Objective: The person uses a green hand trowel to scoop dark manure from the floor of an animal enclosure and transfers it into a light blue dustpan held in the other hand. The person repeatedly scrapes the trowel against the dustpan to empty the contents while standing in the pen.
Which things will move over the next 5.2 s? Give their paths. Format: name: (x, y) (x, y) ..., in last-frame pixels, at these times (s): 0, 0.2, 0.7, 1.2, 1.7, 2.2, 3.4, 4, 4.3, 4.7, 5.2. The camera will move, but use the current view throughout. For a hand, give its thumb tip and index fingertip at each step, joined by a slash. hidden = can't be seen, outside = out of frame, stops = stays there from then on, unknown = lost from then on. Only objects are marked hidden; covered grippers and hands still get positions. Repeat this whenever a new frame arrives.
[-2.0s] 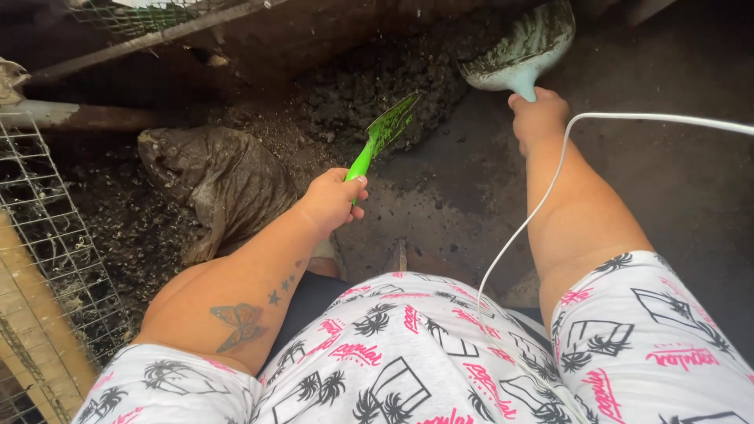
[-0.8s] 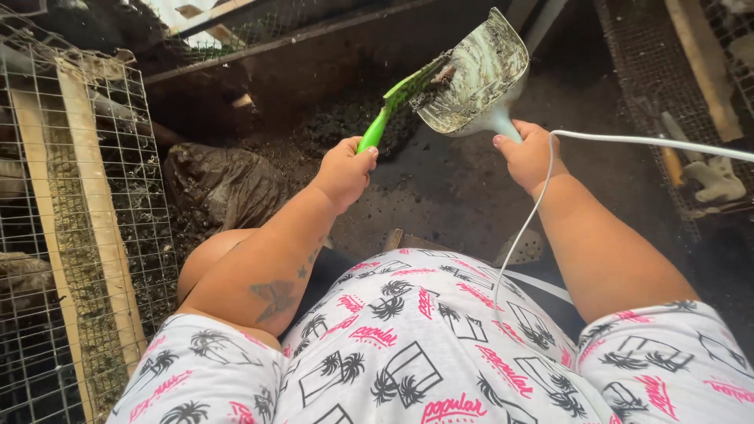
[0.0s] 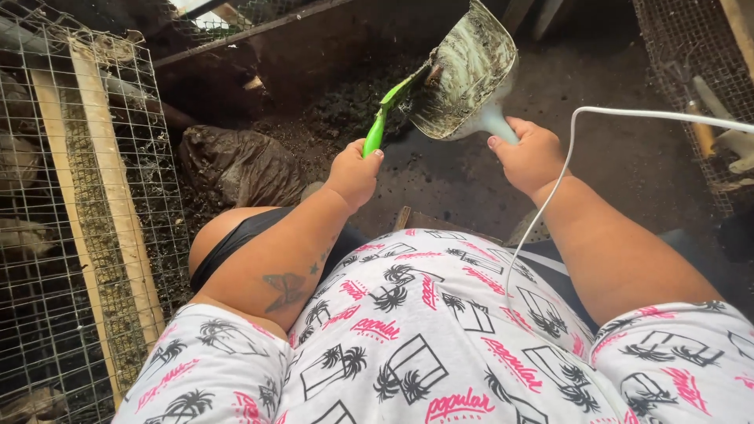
green hand trowel: (388, 104) (394, 114) (383, 101) (402, 122) (366, 105) (393, 129) (375, 107) (388, 111) (365, 111) (413, 134) (380, 123)
light blue dustpan: (467, 80) (467, 86) (451, 84) (475, 76) (468, 82) (467, 88) (466, 85) (461, 91) (451, 92) (476, 79) (464, 87)
left hand: (382, 154)/(374, 147) (385, 159)/(380, 152) (378, 146)/(371, 136) (382, 164)/(379, 155) (360, 148)/(354, 144) (374, 167)/(370, 161) (366, 151)/(364, 149) (374, 153)/(373, 149) (360, 149)/(355, 147) (386, 172)/(388, 167) (367, 160)/(363, 157)
right hand: (498, 137)/(510, 121) (498, 139)/(509, 124) (486, 138)/(497, 124) (499, 130)/(512, 117) (491, 136)/(505, 123) (493, 139)/(506, 122) (494, 136)/(506, 125) (490, 141)/(502, 131) (484, 143)/(496, 131) (502, 136)/(515, 119) (492, 141)/(505, 125)

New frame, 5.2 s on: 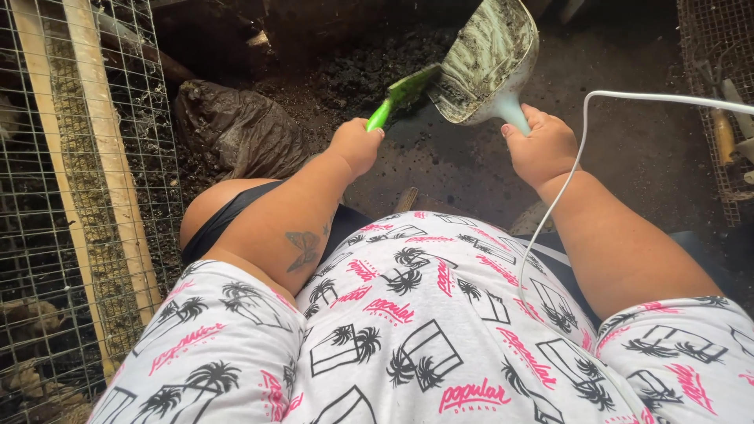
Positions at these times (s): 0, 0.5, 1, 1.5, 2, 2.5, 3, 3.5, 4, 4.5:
green hand trowel: (395, 95) (425, 114) (384, 93) (404, 106) (420, 111) (420, 112) (398, 101) (397, 109) (392, 113) (406, 74)
light blue dustpan: (489, 65) (494, 61) (480, 67) (485, 69) (497, 62) (492, 63) (481, 60) (471, 66) (466, 70) (515, 29)
left hand: (377, 134)/(372, 131) (397, 147)/(396, 146) (373, 128)/(366, 125) (383, 139)/(377, 137) (395, 146)/(392, 143) (392, 146)/(390, 144) (376, 138)/(375, 143) (380, 142)/(375, 140) (375, 142)/(370, 144) (382, 119)/(378, 113)
right hand: (511, 126)/(525, 110) (513, 124)/(533, 102) (508, 127)/(523, 106) (513, 127)/(527, 105) (520, 119)/(535, 100) (518, 119)/(535, 97) (507, 124)/(520, 99) (502, 125)/(514, 104) (497, 131)/(508, 108) (530, 106)/(549, 87)

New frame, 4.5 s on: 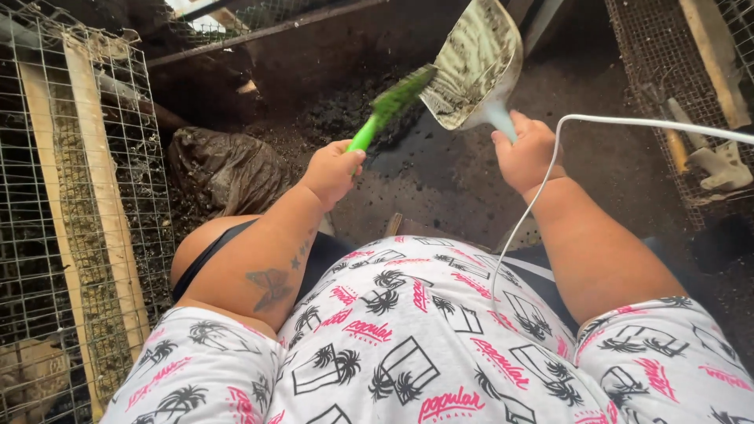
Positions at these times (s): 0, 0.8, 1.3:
green hand trowel: (382, 113) (392, 137) (377, 135)
light blue dustpan: (477, 68) (443, 85) (435, 94)
left hand: (362, 154)/(360, 149) (371, 171)/(368, 168) (360, 163)/(360, 167)
right hand: (498, 134)/(515, 116) (477, 142)/(485, 116) (472, 143)/(483, 138)

